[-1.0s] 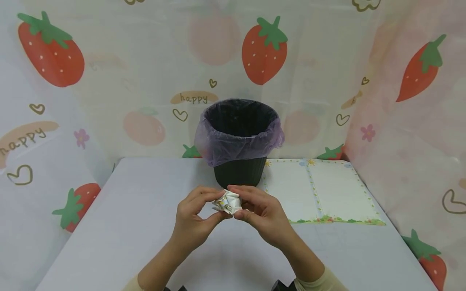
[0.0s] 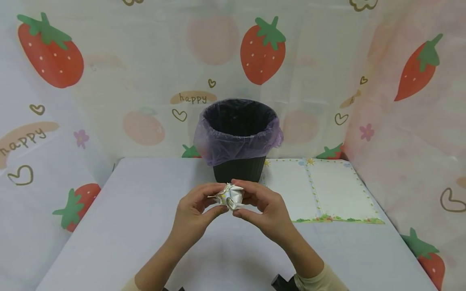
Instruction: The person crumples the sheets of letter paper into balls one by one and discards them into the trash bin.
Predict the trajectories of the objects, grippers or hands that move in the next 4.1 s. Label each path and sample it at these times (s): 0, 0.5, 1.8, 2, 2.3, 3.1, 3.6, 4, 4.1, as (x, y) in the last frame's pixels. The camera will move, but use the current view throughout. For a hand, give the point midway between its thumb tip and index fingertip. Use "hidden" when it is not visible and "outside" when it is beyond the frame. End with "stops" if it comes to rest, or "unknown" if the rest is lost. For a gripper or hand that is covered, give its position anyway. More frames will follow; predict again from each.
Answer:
crumpled letter paper ball: (230, 196) (235, 190) (241, 183) (241, 183) (241, 183) (259, 137) (258, 103) (258, 81) (257, 78)
left hand: (224, 196) (219, 188) (206, 125) (207, 123) (210, 121) stops
right hand: (232, 196) (238, 190) (244, 183) (244, 183) (244, 182) (261, 140) (258, 106) (255, 87) (254, 84)

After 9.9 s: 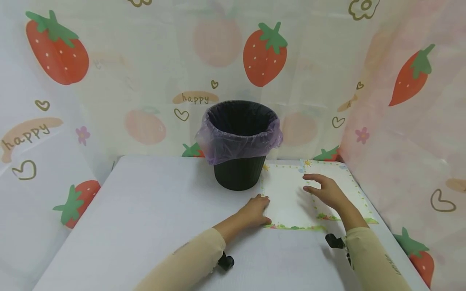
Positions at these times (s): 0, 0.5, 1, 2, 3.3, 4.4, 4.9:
white letter paper with decorated border: (287, 195) (286, 213) (285, 225) (284, 223) (286, 220) (273, 194) (250, 185)
left hand: (265, 207) (260, 222) (253, 236) (251, 237) (250, 236) (233, 199) (209, 187)
right hand: (295, 180) (295, 187) (293, 194) (293, 195) (304, 192) (303, 175) (279, 167)

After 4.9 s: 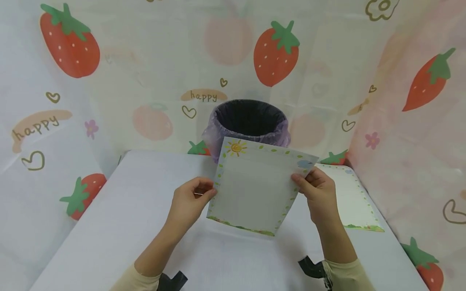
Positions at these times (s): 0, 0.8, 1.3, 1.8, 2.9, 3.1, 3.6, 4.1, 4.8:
white letter paper with decorated border: (257, 188) (252, 199) (246, 182) (238, 177) (247, 193) (245, 187) (248, 184) (240, 175) (255, 195)
left hand: (215, 186) (227, 187) (217, 175) (212, 171) (230, 186) (228, 184) (225, 189) (220, 183) (243, 204)
right hand: (286, 170) (271, 174) (267, 174) (261, 182) (259, 186) (254, 187) (251, 188) (267, 181) (253, 186)

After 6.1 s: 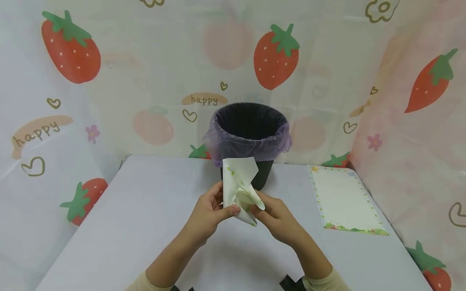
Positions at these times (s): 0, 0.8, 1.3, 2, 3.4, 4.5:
white letter paper with decorated border: (240, 190) (241, 185) (249, 185) (232, 189) (242, 191) (250, 199)
left hand: (236, 190) (228, 188) (242, 199) (228, 191) (241, 203) (242, 197)
right hand: (242, 196) (242, 199) (249, 192) (249, 190) (241, 196) (241, 202)

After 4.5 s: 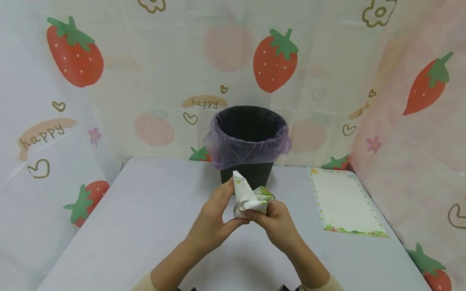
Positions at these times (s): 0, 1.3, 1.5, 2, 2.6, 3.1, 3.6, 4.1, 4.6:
white letter paper with decorated border: (249, 200) (238, 197) (237, 197) (239, 201) (246, 200) (241, 196) (240, 201) (243, 206) (243, 206)
right hand: (241, 203) (250, 194) (246, 197) (240, 201) (247, 203) (249, 205) (245, 211) (243, 201) (241, 203)

